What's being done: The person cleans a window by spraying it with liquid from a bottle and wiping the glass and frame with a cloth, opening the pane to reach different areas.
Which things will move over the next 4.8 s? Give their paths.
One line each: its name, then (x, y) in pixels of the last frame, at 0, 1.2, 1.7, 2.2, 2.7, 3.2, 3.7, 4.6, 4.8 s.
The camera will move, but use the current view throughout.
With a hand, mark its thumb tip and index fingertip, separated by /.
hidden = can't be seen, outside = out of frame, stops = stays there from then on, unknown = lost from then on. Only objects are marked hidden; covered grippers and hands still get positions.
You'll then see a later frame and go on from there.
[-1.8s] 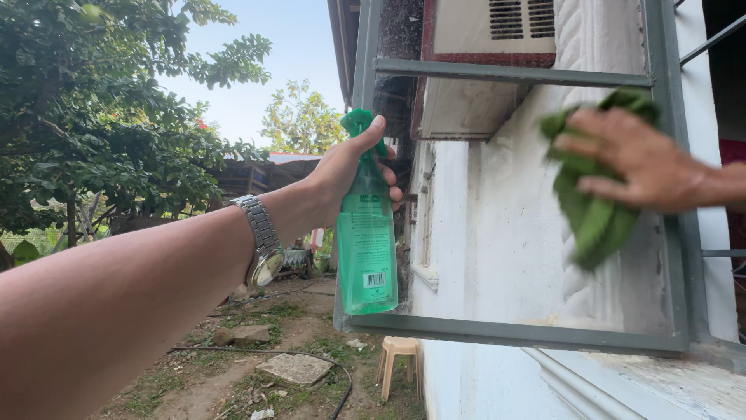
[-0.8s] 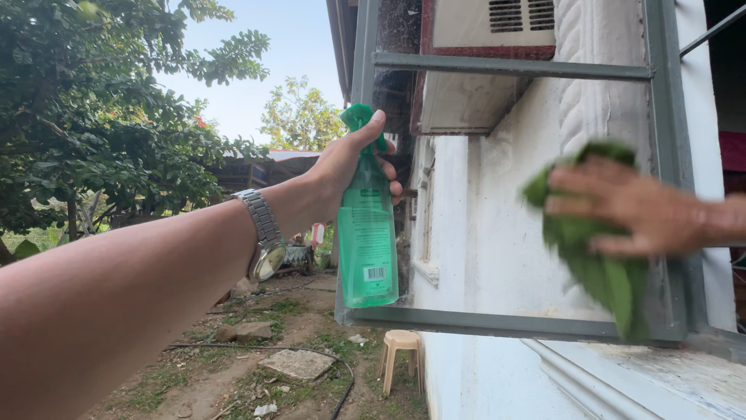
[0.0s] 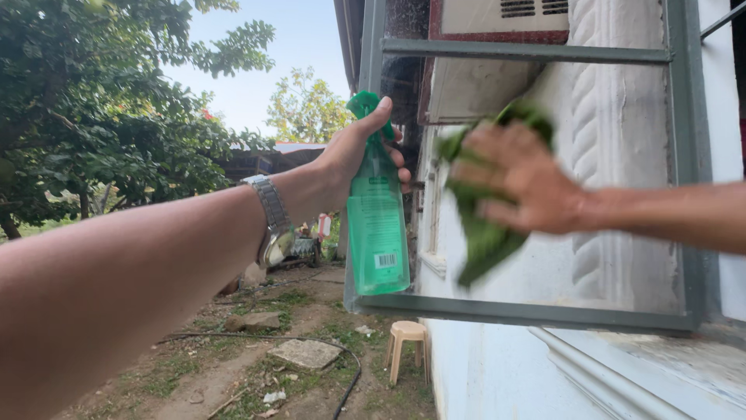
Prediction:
green spray bottle: (377, 207) (330, 207) (342, 203) (351, 205) (363, 200) (372, 208) (366, 211) (359, 208) (358, 209)
green cleaning cloth: (494, 189) (429, 250) (437, 247) (451, 190) (502, 177) (524, 169) (458, 146) (427, 151) (456, 243)
left hand: (387, 100)/(395, 139) (335, 97)/(349, 137) (347, 91)/(361, 131) (357, 100)/(368, 137) (370, 89)/(381, 129) (379, 100)/(391, 138) (374, 100)/(386, 141) (363, 101)/(376, 138) (362, 103)/(376, 140)
right hand: (486, 213)/(460, 174) (432, 267)/(391, 235) (441, 263)/(405, 231) (454, 213)/(423, 171) (499, 194)/(465, 154) (521, 188)/(496, 138) (447, 164)/(428, 114) (421, 176)/(408, 123) (462, 269)/(430, 227)

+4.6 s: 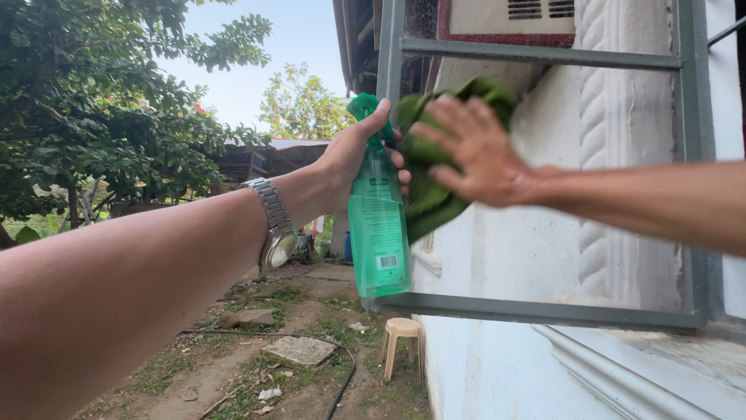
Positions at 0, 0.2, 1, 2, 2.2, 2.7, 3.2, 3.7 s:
green cleaning cloth: (443, 152) (472, 242) (452, 224) (575, 250) (579, 173) (504, 225) (536, 131) (628, 121)
gray-framed hinged window pane: (540, 156) (538, 156) (533, 156) (530, 154) (525, 157) (523, 153) (520, 152) (502, 156)
right hand: (438, 177)/(424, 125) (478, 268)/(446, 227) (449, 247)/(424, 205) (567, 266)/(525, 220) (564, 188)/(541, 134) (494, 242)/(473, 190) (506, 139)/(531, 97) (594, 112)/(634, 83)

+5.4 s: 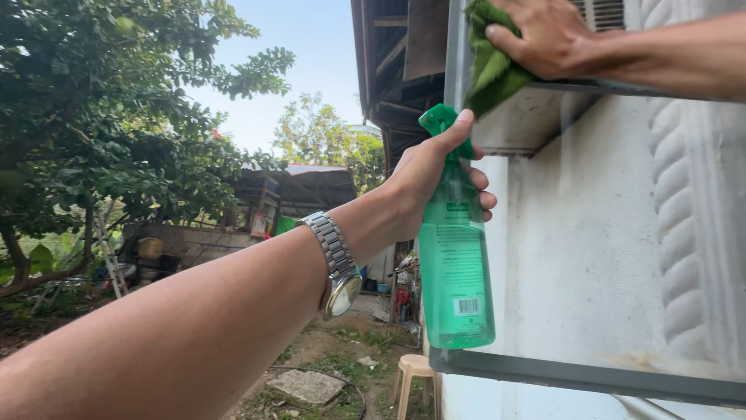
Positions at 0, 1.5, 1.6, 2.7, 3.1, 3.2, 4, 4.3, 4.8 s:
green spray bottle: (453, 239) (455, 239) (453, 238) outside hidden hidden hidden hidden outside
green cleaning cloth: (497, 52) outside outside hidden hidden hidden hidden hidden hidden
gray-framed hinged window pane: (612, 192) (612, 185) (607, 186) outside outside outside outside outside outside
left hand: (469, 110)/(477, 155) (449, 151)/(445, 155) (447, 152)/(443, 155) outside unknown

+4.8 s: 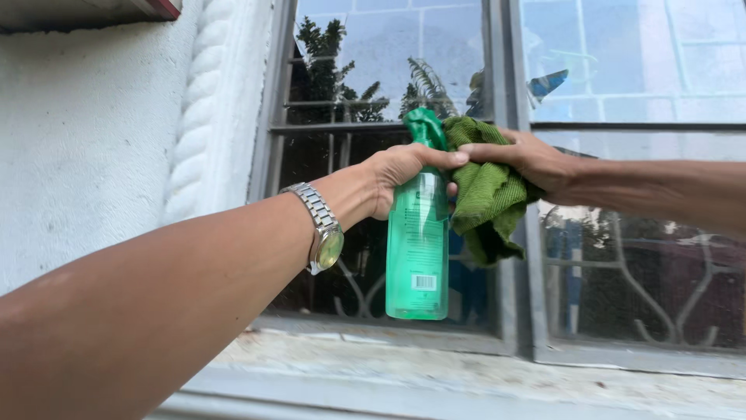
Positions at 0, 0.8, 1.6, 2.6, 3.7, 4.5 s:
green spray bottle: (420, 222) (325, 208) (348, 198) (275, 199) (272, 207) (305, 211)
green cleaning cloth: (490, 187) (474, 144) (535, 98) (331, 101) (353, 110) (404, 147)
left hand: (464, 160)/(463, 174) (348, 147)/(345, 162) (372, 134)/(366, 153) (292, 138)/(291, 145) (294, 151)/(290, 160) (322, 154)/(317, 164)
right hand: (469, 154)/(467, 150) (497, 116)/(478, 125) (545, 80)/(547, 69) (298, 135)/(291, 110) (335, 132)/(318, 107) (407, 180)/(380, 160)

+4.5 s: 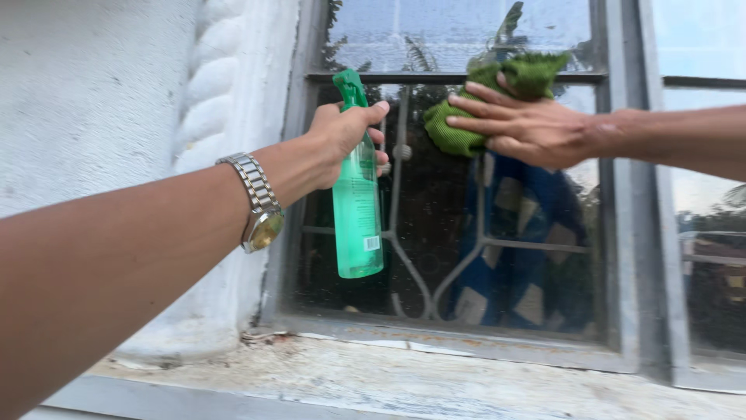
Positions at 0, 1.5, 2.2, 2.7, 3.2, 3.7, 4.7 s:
green spray bottle: (356, 182) (341, 180) (312, 187) (318, 193) (311, 193) (291, 226) (294, 245)
green cleaning cloth: (490, 103) (481, 138) (366, 103) (456, 110) (439, 167) (364, 183) (355, 212)
left hand: (386, 105)/(373, 121) (369, 99)/(356, 120) (335, 104)/(330, 117) (347, 113)/(336, 135) (345, 105)/(336, 131) (327, 139)/(316, 159) (332, 161)/(327, 180)
right hand: (490, 146)/(451, 121) (489, 177)/(447, 159) (342, 161)/(314, 133) (452, 152)/(423, 124) (437, 208)/(403, 197) (363, 226)/(334, 207) (345, 260)/(318, 242)

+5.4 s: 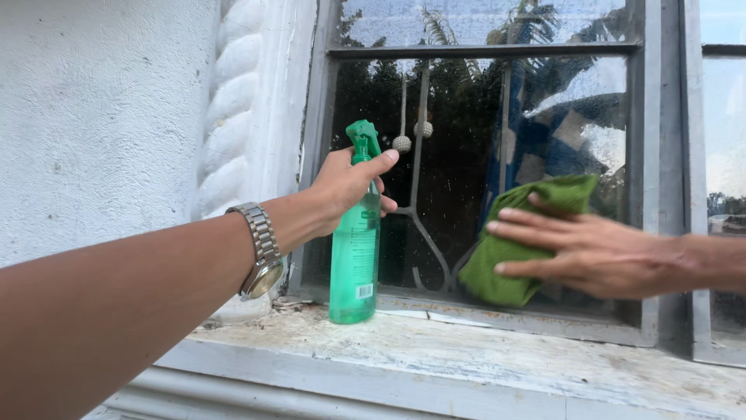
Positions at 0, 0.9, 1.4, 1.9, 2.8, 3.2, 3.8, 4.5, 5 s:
green spray bottle: (357, 228) (366, 230) (366, 230) (359, 228) (582, 149) (735, 130) outside outside outside
green cleaning cloth: (525, 239) (565, 97) (558, 208) (510, 207) outside outside outside outside outside
left hand: (393, 154)/(382, 166) (408, 161)/(397, 173) (410, 162)/(398, 175) (408, 150)/(391, 177) (669, 58)/(617, 81) outside outside outside outside
right hand: (530, 263)/(483, 262) (564, 147)/(517, 123) (595, 227)/(527, 224) (537, 228)/(483, 219) outside outside outside outside outside

